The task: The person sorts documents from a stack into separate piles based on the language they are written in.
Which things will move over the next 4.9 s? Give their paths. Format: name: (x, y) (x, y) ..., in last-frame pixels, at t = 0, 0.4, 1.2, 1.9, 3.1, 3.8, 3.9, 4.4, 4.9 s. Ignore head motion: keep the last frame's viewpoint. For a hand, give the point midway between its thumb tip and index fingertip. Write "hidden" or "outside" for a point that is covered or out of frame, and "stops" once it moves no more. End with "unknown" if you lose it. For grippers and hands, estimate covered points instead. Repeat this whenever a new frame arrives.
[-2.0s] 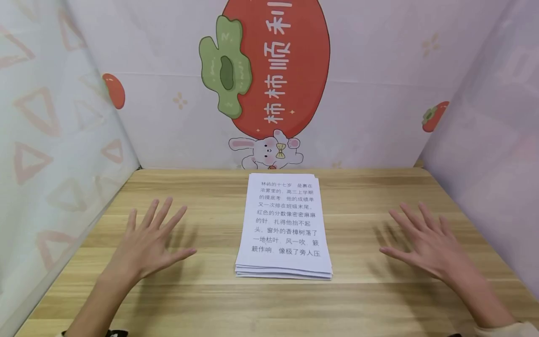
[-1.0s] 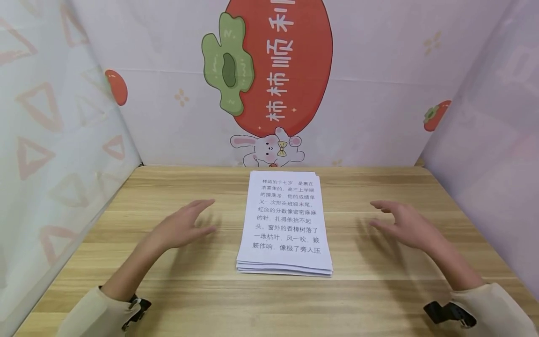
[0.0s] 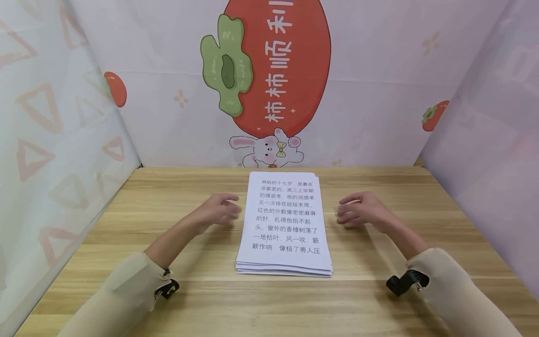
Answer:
white sheet with Chinese text: (285, 215) (285, 215) (285, 215) (285, 215) (288, 216) (288, 216) (288, 215) (281, 209) (259, 199)
left hand: (237, 206) (240, 205) (241, 202) (240, 200) (242, 200) (247, 205) (250, 206) (245, 204) (220, 196)
right hand: (341, 206) (332, 206) (329, 205) (329, 205) (324, 207) (322, 207) (322, 207) (316, 200) (297, 194)

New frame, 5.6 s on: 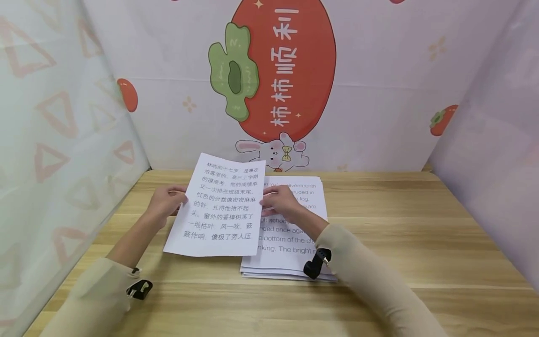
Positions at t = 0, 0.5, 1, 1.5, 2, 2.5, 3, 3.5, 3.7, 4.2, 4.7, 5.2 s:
white sheet with Chinese text: (222, 204) (211, 215) stops
left hand: (186, 195) (175, 206) (173, 208) (187, 202) (223, 202) (240, 204) (244, 202) (247, 201) (247, 200) (246, 199) (248, 201) (262, 204)
right hand: (260, 199) (249, 210) (251, 206) (264, 203) (314, 198) (335, 201) (333, 207) (333, 207) (333, 207) (334, 205) (328, 208) (331, 204)

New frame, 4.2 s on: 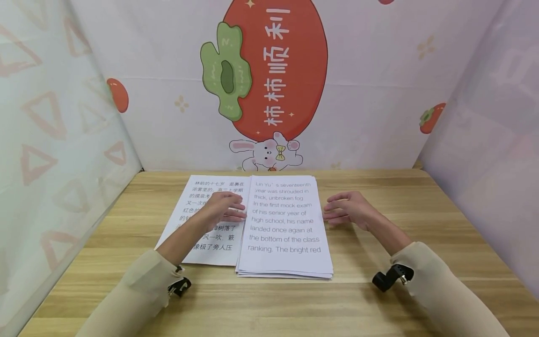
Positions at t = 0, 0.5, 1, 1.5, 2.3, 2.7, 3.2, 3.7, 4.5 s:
white sheet with English text: (284, 220) (285, 218) (290, 214) (313, 205) (340, 208) (351, 210) (363, 214) stops
left hand: (241, 200) (244, 202) (257, 205) (279, 193) (304, 194) (315, 197) (327, 203) (330, 209) (327, 210)
right hand: (329, 204) (323, 207) (325, 203) (345, 192) (372, 194) (381, 196) (395, 198) (400, 201) (397, 196)

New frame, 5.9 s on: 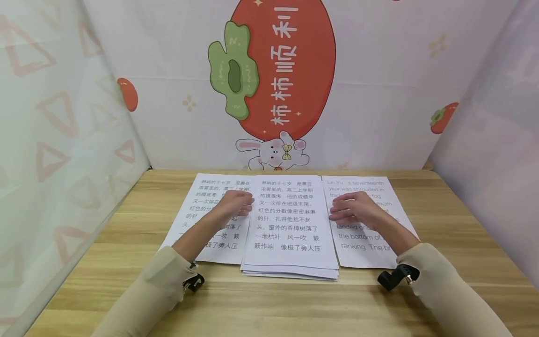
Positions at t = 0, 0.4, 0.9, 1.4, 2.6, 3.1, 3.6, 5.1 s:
white sheet with Chinese text: (290, 217) (290, 217) (290, 217) (290, 218) (290, 218) (290, 219) (289, 216) (269, 202)
left hand: (251, 197) (251, 198) (251, 199) (248, 199) (255, 209) (258, 212) (254, 209) (230, 198)
right hand: (335, 204) (334, 204) (334, 204) (335, 203) (325, 207) (324, 212) (325, 210) (309, 200)

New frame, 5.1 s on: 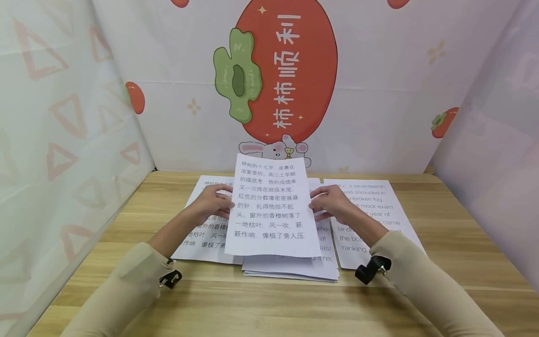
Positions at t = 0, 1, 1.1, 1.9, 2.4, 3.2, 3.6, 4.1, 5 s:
white sheet with Chinese text: (271, 203) (247, 202) (244, 202) (222, 209) (215, 212) stops
left hand: (232, 199) (210, 193) (206, 192) (186, 195) (179, 199) (178, 202) (194, 198) (223, 200) (242, 205)
right hand: (310, 201) (285, 199) (280, 199) (258, 206) (254, 207) (255, 204) (261, 205) (289, 207) (333, 204)

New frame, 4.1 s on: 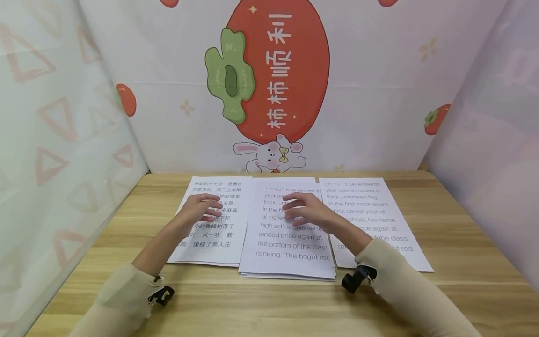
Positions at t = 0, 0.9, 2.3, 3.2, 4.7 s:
left hand: (218, 202) (237, 206) (242, 210) (246, 208) (252, 219)
right hand: (285, 208) (328, 203) (332, 210) (328, 210) (326, 220)

